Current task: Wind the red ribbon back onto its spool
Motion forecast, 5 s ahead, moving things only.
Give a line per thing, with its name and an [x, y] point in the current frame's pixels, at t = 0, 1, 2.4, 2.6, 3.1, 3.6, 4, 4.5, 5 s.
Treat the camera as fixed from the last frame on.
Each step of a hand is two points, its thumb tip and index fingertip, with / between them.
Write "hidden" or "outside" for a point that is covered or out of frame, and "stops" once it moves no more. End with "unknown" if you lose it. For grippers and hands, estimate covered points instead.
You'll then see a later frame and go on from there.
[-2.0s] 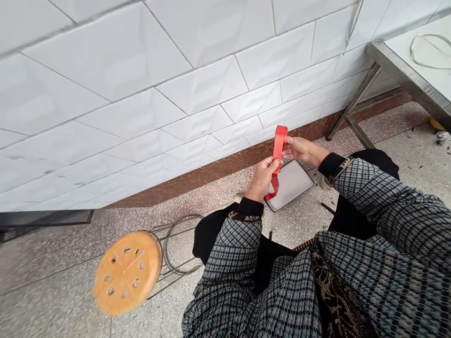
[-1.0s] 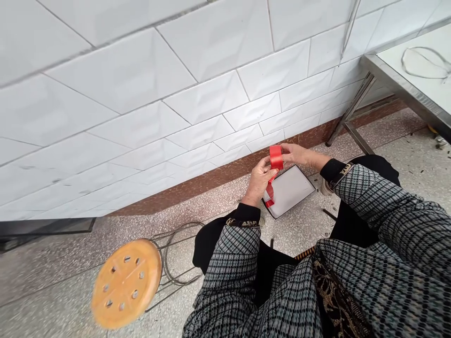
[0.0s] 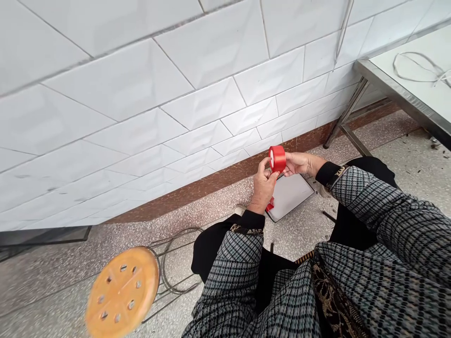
spool of red ribbon: [277, 158] [279, 150] [275, 161] [280, 148] [278, 153] [279, 157] [274, 160] [281, 146] [278, 156]
left hand: [279, 171]/[273, 160] [276, 166]/[276, 172] [281, 172]/[275, 161] [276, 166]/[272, 163] [277, 168]/[274, 175] [278, 170]/[274, 158] [278, 172]/[274, 162] [278, 166]/[275, 171] [279, 169]/[273, 164]
right hand: [270, 155]/[270, 162] [279, 151]/[278, 153] [274, 163]/[272, 160] [278, 153]/[277, 156] [275, 156]/[273, 159] [274, 158]/[272, 162] [276, 164]/[276, 157] [280, 149]/[280, 153] [273, 157]/[275, 162]

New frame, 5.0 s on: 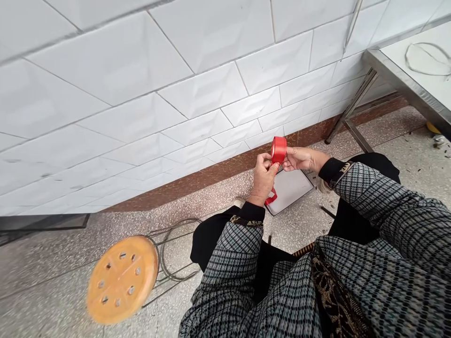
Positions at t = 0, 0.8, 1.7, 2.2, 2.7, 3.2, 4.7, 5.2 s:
right hand: [274, 150]/[276, 155] [279, 153]/[279, 149] [277, 149]/[276, 155] [275, 155]/[274, 155] [279, 151]/[276, 152] [278, 145]/[277, 148] [283, 150]/[283, 149] [275, 154]/[277, 157]

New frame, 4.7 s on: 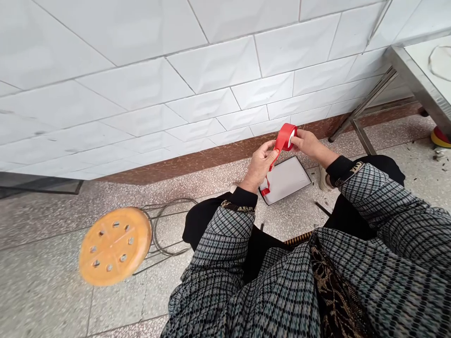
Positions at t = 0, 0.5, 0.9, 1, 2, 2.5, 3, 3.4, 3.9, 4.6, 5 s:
spool of red ribbon: [288, 137] [284, 140] [283, 144] [283, 145] [287, 134] [284, 142] [282, 144] [285, 136] [286, 138] [285, 145] [285, 151]
left hand: [281, 149]/[280, 142] [283, 152]/[282, 141] [285, 154]/[282, 146] [284, 155]/[282, 148] [284, 150]/[279, 156] [284, 154]/[279, 143] unknown
right hand: [288, 141]/[288, 141] [279, 144]/[281, 147] [277, 148]/[280, 150] [282, 150]/[283, 144] [281, 138]/[283, 140] [276, 143]/[278, 149] [282, 147]/[281, 140] [284, 138]/[286, 135] [281, 141]/[281, 145] [280, 143]/[280, 148] [285, 154]/[280, 146]

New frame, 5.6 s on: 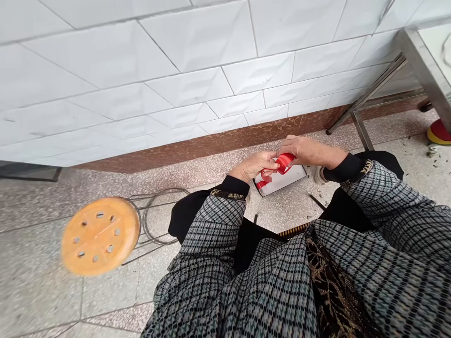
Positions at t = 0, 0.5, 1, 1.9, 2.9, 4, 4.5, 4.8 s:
spool of red ribbon: [285, 162] [291, 142] [285, 139] [282, 135] [283, 133] [272, 146] [278, 153] [280, 148]
left hand: [284, 167]/[283, 162] [277, 150]/[272, 155] [277, 143]/[269, 148] [271, 132]/[271, 140] [266, 134]/[265, 136] [268, 146]/[270, 138] [274, 155]/[275, 151] [273, 149]/[273, 143]
right hand: [285, 164]/[281, 163] [292, 146]/[289, 138] [286, 144]/[285, 135] [279, 138]/[280, 131] [284, 136]/[283, 125] [279, 142]/[276, 146] [280, 157]/[282, 154] [282, 152]/[283, 149]

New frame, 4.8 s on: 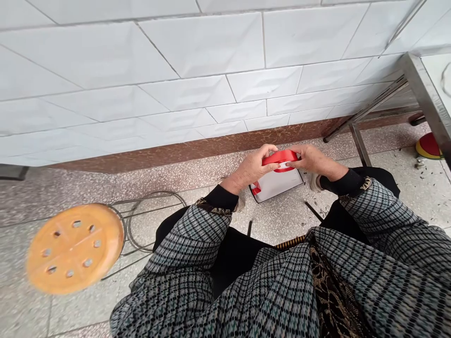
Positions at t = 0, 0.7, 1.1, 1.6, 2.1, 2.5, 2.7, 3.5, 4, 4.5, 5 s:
spool of red ribbon: [283, 161] [288, 156] [288, 151] [288, 148] [285, 140] [286, 135] [286, 133] [285, 137] [304, 188] [303, 216] [296, 207]
left hand: [277, 163]/[276, 156] [273, 153]/[265, 160] [275, 151]/[264, 160] [276, 152]/[276, 147] [268, 141]/[266, 146] [268, 142]/[270, 131] [271, 139]/[270, 126] [284, 138]/[281, 157] [300, 192]/[294, 204] [299, 205]/[294, 216] [288, 197]/[292, 193]
right hand: [285, 164]/[286, 162] [288, 161]/[287, 154] [288, 158]/[286, 149] [288, 153]/[284, 144] [286, 142]/[284, 137] [288, 137]/[287, 134] [285, 133]/[285, 132] [284, 141]/[285, 139] [303, 199]/[303, 188] [318, 241]/[310, 215] [294, 219]/[300, 206]

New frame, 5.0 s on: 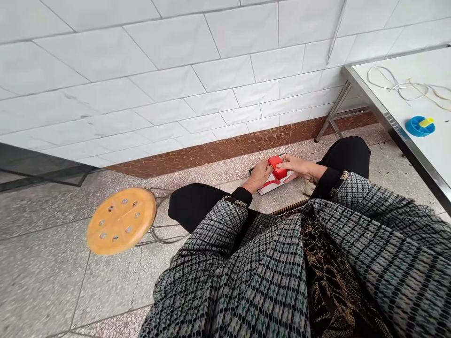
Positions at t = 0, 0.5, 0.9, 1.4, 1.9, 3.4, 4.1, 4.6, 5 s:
spool of red ribbon: [278, 168] [278, 167] [275, 176] [277, 184] [279, 192] [256, 141] [258, 147] stops
left hand: [273, 165]/[278, 164] [268, 166]/[270, 165] [266, 165]/[279, 171] [271, 169]/[276, 175] [274, 178]/[279, 182] [250, 129]/[257, 128] [251, 133]/[256, 136] [251, 135]/[256, 138] [251, 136]/[254, 138]
right hand: [272, 167]/[278, 164] [270, 160]/[273, 164] [268, 174]/[268, 172] [269, 186]/[270, 184] [269, 191]/[270, 190] [250, 143]/[250, 140] [258, 154]/[249, 138] [258, 158]/[251, 135] [258, 160]/[250, 137]

